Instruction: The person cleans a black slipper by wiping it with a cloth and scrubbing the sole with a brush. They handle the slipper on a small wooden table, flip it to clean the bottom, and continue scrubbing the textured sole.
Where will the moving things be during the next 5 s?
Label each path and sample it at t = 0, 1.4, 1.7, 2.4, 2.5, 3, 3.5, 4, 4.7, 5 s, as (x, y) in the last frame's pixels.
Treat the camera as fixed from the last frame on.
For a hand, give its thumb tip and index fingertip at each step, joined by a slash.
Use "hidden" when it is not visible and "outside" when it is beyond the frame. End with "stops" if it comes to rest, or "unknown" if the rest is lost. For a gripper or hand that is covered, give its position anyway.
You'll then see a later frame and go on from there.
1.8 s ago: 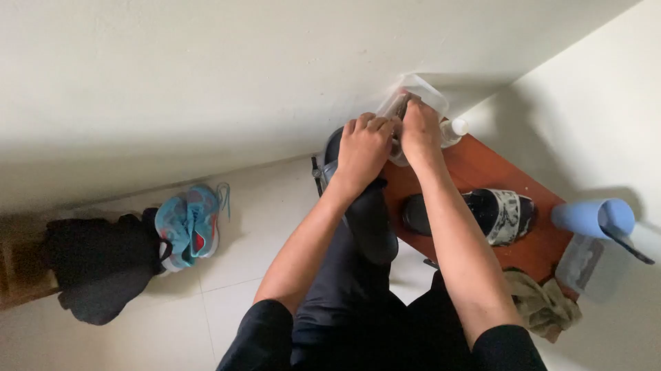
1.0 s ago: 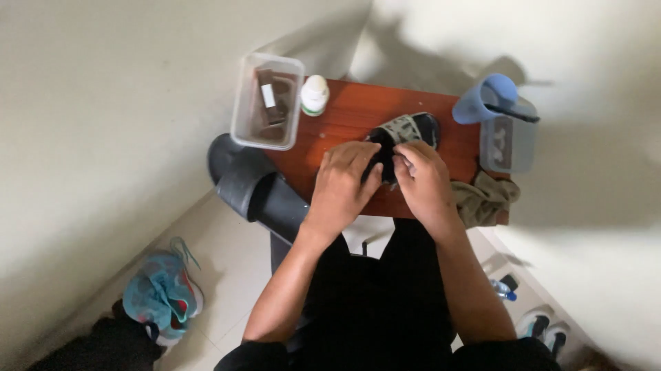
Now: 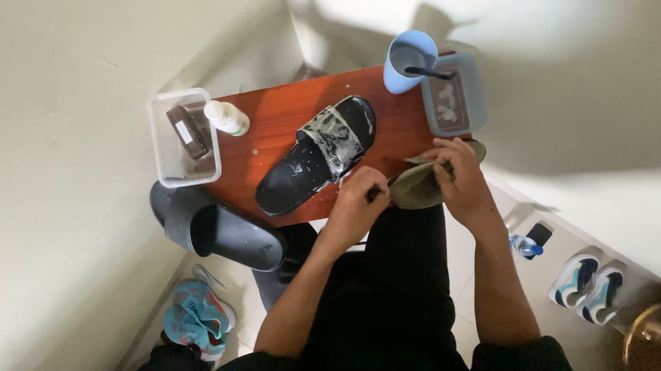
black slide slipper: (316, 157) (316, 157) (316, 157) (316, 157) (316, 157) (316, 157) (316, 157) (316, 157) (302, 157) (317, 151)
olive cloth with black trim: (429, 178) (317, 148) (326, 156) (328, 151) (328, 152) (331, 150) (332, 143) (337, 144) (353, 131) (383, 154)
left hand: (388, 191)/(387, 191) (262, 111)/(261, 101) (309, 138)/(300, 114) (316, 138)/(304, 115) (315, 137)/(304, 115) (319, 127)/(312, 109) (317, 124)/(308, 109) (312, 123)/(304, 109) (311, 159)/(284, 129) (316, 199)/(293, 152)
right hand: (431, 161)/(437, 167) (331, 84)/(323, 68) (307, 170)/(294, 119) (311, 159)/(307, 120) (313, 160)/(311, 120) (328, 179)/(368, 147) (306, 199)/(341, 184) (323, 187)/(347, 169) (420, 117)/(425, 113) (397, 102)/(401, 94)

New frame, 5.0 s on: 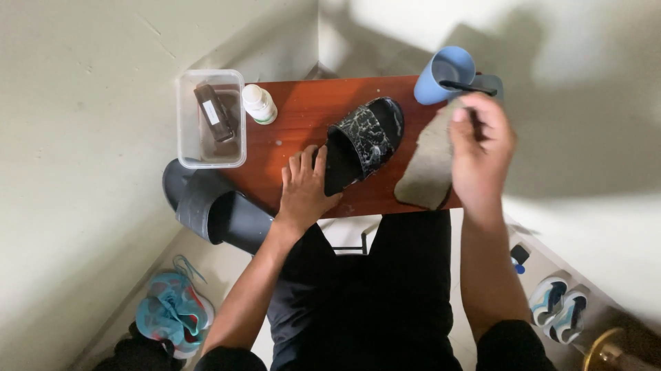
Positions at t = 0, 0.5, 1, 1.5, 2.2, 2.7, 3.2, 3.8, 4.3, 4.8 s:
olive cloth with black trim: (434, 160) (389, 157) (412, 171) (433, 173) (409, 189) (459, 182) (430, 179) (422, 183) stops
left hand: (339, 198)/(323, 148) (336, 199)/(328, 156) (357, 196)/(343, 159) (406, 186)/(411, 176) (418, 176)/(420, 181) (429, 180)/(427, 165) (359, 175)/(359, 161) (343, 194)/(334, 156) (329, 205)/(324, 157) (337, 198)/(321, 155)
right hand: (456, 111)/(462, 103) (361, 124)/(357, 120) (427, 159)/(421, 152) (455, 153)/(474, 137) (423, 190)/(415, 182) (523, 138)/(513, 148) (386, 151)/(380, 139) (407, 166)/(406, 150) (365, 195)/(361, 181) (382, 160)/(383, 139)

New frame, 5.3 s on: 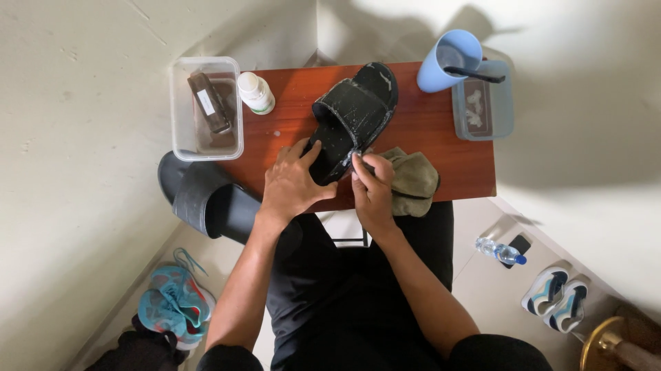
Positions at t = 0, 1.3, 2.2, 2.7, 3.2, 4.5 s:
olive cloth with black trim: (409, 181) (477, 150) (472, 168) (457, 171) (438, 169) (386, 146)
left hand: (340, 188)/(320, 145) (438, 194)/(418, 173) (436, 189)/(442, 178) (420, 198)/(416, 192) (411, 179)/(414, 162) (334, 133)/(340, 134)
right hand: (356, 173)/(353, 151) (549, 143)/(544, 131) (536, 158)/(542, 152) (511, 146)/(511, 140) (398, 184)/(408, 161) (390, 134)/(398, 139)

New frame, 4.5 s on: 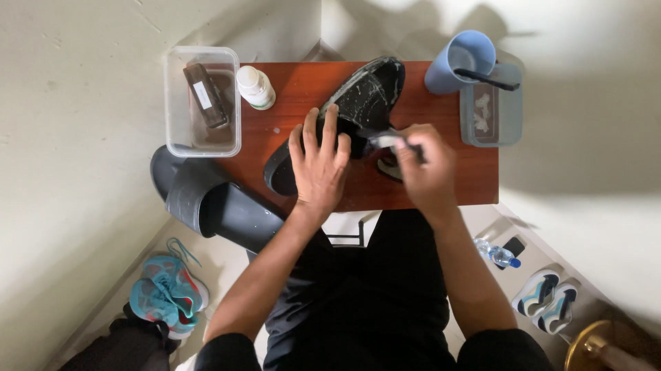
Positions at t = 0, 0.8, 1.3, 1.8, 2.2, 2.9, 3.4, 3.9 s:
black slide slipper: (337, 124) (341, 141) (340, 132) (339, 132) (339, 128) (347, 134) stops
olive cloth with black trim: (393, 153) (401, 163) (411, 165) (386, 160) (416, 161) (419, 163) (410, 159) (401, 147)
left hand: (338, 135)/(345, 137) (335, 161)/(324, 137) (324, 173)/(318, 146) (324, 173)/(320, 146) (323, 162)/(313, 139) (330, 167)/(320, 143) (329, 169)/(320, 144) (326, 172)/(321, 149)
right hand: (397, 140)/(405, 146) (398, 153)/(403, 151) (340, 153)/(345, 158) (394, 105)/(398, 121) (466, 131)/(472, 135) (389, 193)/(382, 180) (411, 173)/(405, 170) (422, 110)/(423, 105)

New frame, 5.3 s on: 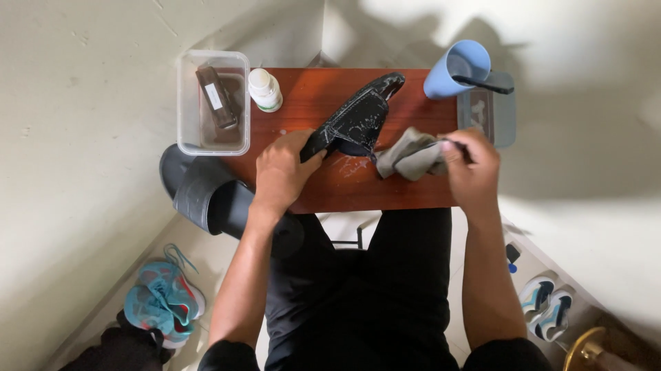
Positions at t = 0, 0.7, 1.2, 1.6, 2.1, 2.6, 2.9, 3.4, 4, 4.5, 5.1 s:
black slide slipper: (341, 126) (348, 127) (343, 134) (343, 133) (343, 133) (343, 133) (343, 133) (340, 134) (344, 148) (344, 151) (351, 143)
olive cloth with black trim: (413, 156) (365, 174) (444, 163) (445, 166) (454, 160) (460, 164) (453, 165) (438, 167) (447, 163) (449, 157) (440, 164)
left hand: (326, 158)/(316, 136) (333, 156)/(319, 133) (330, 150)/(316, 126) (412, 180)/(407, 152) (421, 158)/(417, 158) (423, 172)/(419, 172) (419, 172)/(415, 165) (369, 142)/(355, 127) (371, 168)/(361, 158) (371, 170)/(366, 164) (378, 152)/(370, 145)
right hand: (445, 140)/(441, 141) (360, 158)/(353, 154) (490, 136)/(487, 134) (484, 147)/(479, 143) (515, 140)/(509, 133) (413, 171)/(423, 165) (426, 154)/(432, 150) (424, 139)/(430, 132) (406, 151)/(412, 143) (404, 116)/(412, 113) (456, 143)/(463, 145)

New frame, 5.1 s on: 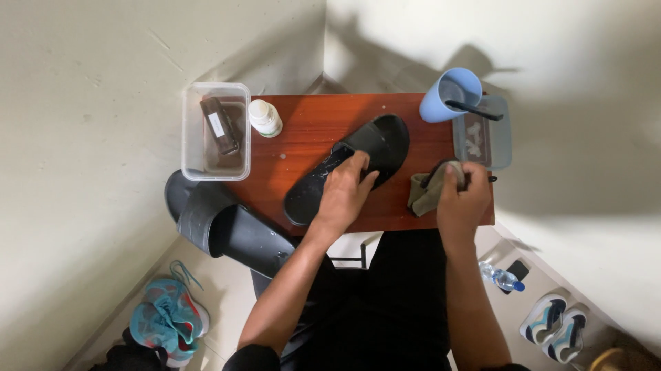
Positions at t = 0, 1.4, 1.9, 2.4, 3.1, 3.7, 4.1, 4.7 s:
black slide slipper: (347, 169) (355, 159) (354, 159) (354, 156) (353, 152) (359, 154) (365, 158) (366, 156)
olive cloth with black trim: (436, 188) (426, 192) (436, 185) (421, 192) (426, 189) (413, 196) (409, 189) (420, 195)
left hand: (375, 176)/(366, 170) (349, 216)/(319, 175) (342, 224)/(318, 174) (349, 221)/(316, 174) (354, 218)/(320, 177) (365, 219)/(329, 180) (375, 220)/(356, 196) (357, 215)/(348, 214)
right hand: (450, 167)/(458, 168) (362, 179)/(364, 172) (408, 145)/(412, 139) (396, 176)/(400, 172) (377, 171)/(373, 162) (411, 183)/(409, 174) (405, 182)/(411, 180) (388, 195)/(396, 190)

